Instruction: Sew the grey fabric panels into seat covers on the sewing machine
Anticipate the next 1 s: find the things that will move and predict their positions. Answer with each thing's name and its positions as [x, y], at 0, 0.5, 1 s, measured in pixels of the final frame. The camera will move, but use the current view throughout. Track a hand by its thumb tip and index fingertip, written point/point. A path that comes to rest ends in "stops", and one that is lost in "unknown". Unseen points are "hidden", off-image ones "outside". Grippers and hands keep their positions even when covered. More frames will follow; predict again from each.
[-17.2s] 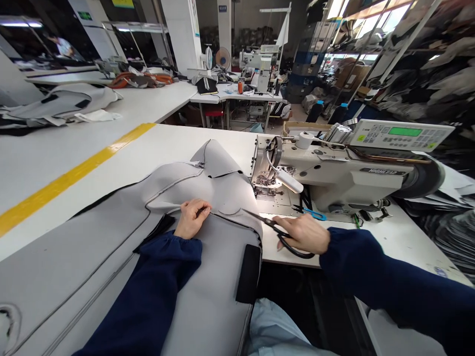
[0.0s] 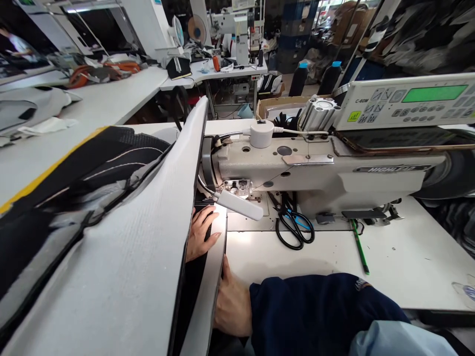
grey and black seat cover: [111, 247] [113, 245] [101, 245]
grey fabric panel with black stripe: [206, 289] [204, 287] [196, 294]
left hand: [217, 233]/[219, 216] [216, 216]/[218, 204] [214, 219]/[219, 211]
right hand: [199, 301]/[204, 298] [206, 272]/[204, 267] [215, 256]/[212, 257]

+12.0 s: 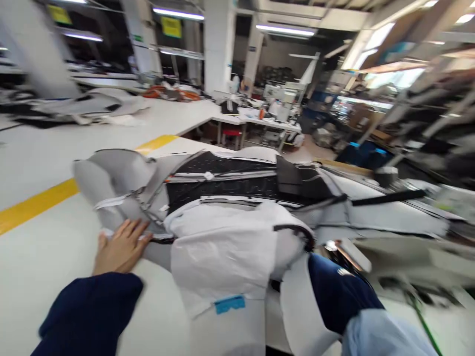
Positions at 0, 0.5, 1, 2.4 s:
grey and black seat cover: [230, 200] [231, 198] [232, 196] [245, 213]
grey fabric panel with black stripe: hidden hidden [273, 281] [286, 253]

